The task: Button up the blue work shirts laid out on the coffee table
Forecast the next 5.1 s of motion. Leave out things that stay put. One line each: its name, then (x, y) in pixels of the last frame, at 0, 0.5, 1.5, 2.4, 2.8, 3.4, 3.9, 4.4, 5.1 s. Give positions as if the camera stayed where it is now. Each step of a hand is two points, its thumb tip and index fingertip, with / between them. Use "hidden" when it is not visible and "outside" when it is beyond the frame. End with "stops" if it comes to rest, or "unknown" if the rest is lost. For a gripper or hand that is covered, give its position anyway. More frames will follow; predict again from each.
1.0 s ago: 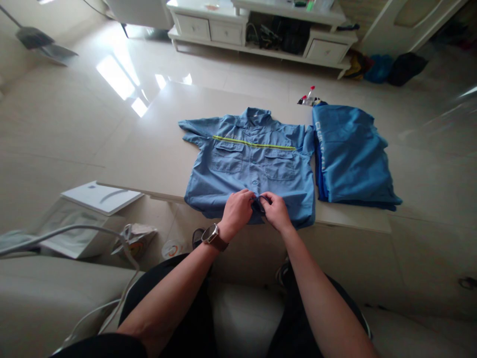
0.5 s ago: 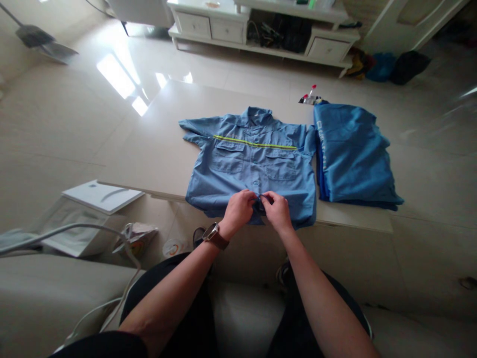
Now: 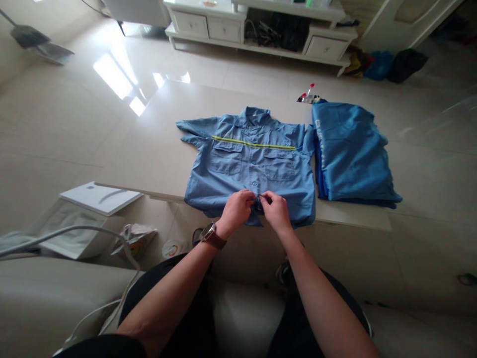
blue work shirt with yellow stripe: (253, 165) (253, 165) (253, 165) (252, 165) (252, 165) (251, 166) (251, 171) (250, 175) (250, 177)
left hand: (250, 202)/(256, 204) (251, 202)/(257, 204) (251, 199)/(255, 200) (250, 198)/(254, 198) (249, 199)/(254, 199) (245, 207)/(250, 207) (249, 202)/(244, 200) (246, 199)/(246, 201) (250, 201)/(253, 200)
right hand: (259, 196)/(258, 201) (259, 196)/(258, 202) (261, 193)/(262, 201) (257, 199)/(255, 196) (257, 201)/(255, 198) (269, 198)/(269, 200) (265, 208)/(264, 208) (278, 195)/(280, 197) (261, 200)/(254, 202)

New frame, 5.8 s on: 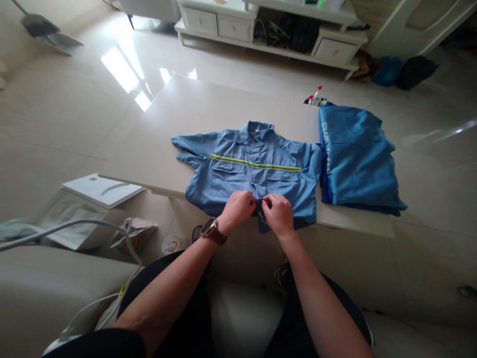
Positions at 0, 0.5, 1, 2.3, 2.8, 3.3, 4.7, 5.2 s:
blue work shirt with yellow stripe: (254, 179) (254, 179) (252, 178) (255, 181) (254, 187) (254, 190) (254, 197) (256, 198)
left hand: (253, 203)/(255, 209) (252, 202)/(255, 204) (250, 204)/(254, 203) (255, 192)/(258, 193) (257, 197)/(262, 196) (257, 202)/(264, 201) (255, 199)/(258, 200) (256, 199)/(260, 199)
right hand: (264, 200)/(262, 205) (258, 203)/(258, 202) (268, 199)/(263, 196) (267, 199)/(274, 194) (266, 197)/(262, 198) (273, 195)/(269, 196) (260, 203)/(262, 197) (267, 199)/(263, 201)

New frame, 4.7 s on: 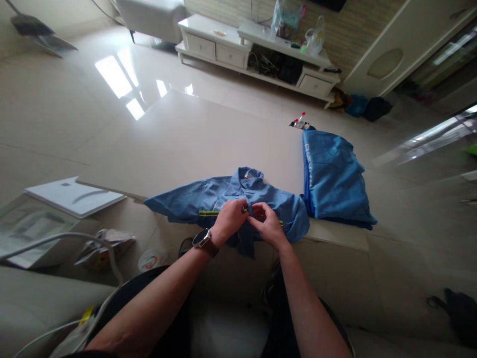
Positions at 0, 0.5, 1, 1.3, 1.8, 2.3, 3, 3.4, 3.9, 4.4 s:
blue work shirt with yellow stripe: (243, 210) (245, 210) (246, 208) (247, 209) (250, 216) (242, 221) (264, 254) hidden (250, 253) (249, 187)
left hand: (244, 211)/(247, 212) (244, 212)/(248, 212) (245, 214)/(245, 220) (250, 218)/(252, 223) (246, 205)/(244, 207) (211, 199)/(212, 190) (193, 207)/(179, 210) unknown
right hand: (248, 216)/(250, 210) (255, 212)/(251, 214) (254, 213)/(253, 213) (257, 211)/(256, 212) (275, 203)/(273, 203) (279, 210)/(279, 200) (370, 247)/(377, 256) outside (392, 142)/(381, 145) (284, 203)/(287, 197)

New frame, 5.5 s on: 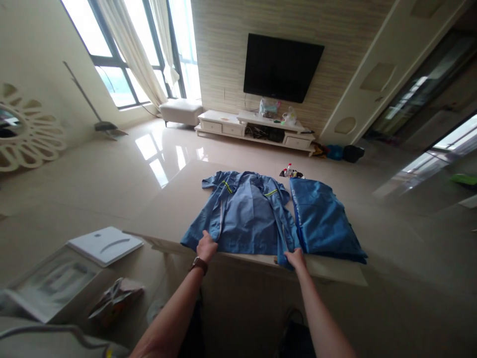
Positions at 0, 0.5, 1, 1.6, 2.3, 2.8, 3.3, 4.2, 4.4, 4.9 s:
left hand: (215, 244)/(209, 233) (244, 259)/(251, 243) (241, 255)/(240, 258) (243, 253)/(240, 254) (256, 252)/(255, 253) (257, 251)/(257, 256) stops
right hand: (286, 250)/(292, 247) (290, 257)/(294, 254) (262, 258)/(256, 258) (264, 253)/(260, 250) (261, 251)/(256, 249) (260, 251)/(255, 249) (259, 248)/(258, 248) (260, 245)/(263, 243) (261, 245)/(261, 242) (259, 247)/(258, 249)

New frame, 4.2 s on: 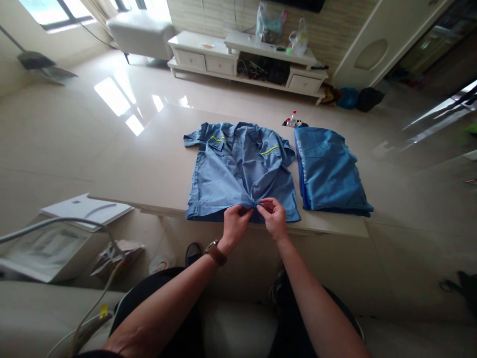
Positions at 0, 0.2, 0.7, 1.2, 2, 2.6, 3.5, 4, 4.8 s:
right hand: (258, 204)/(261, 202) (259, 204)/(259, 201) (256, 207)/(256, 209) (255, 209)/(253, 211) (258, 206)/(258, 208) (259, 205)/(259, 206) (256, 206)/(260, 209) (257, 210)/(261, 210) (255, 214)/(256, 213)

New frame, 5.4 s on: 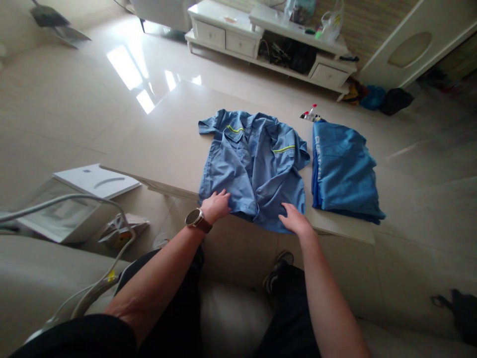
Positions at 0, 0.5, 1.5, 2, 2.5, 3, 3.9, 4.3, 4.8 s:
left hand: (229, 210)/(231, 198) (242, 204)/(248, 196) (249, 199)/(253, 190) (245, 205)/(245, 205) (254, 194)/(254, 197) (259, 202)/(265, 200) stops
right hand: (280, 215)/(281, 205) (271, 208)/(271, 199) (273, 212)/(266, 209) (272, 209)/(267, 209) (273, 208)/(268, 208) (271, 204)/(267, 203) (266, 205)/(267, 197) stops

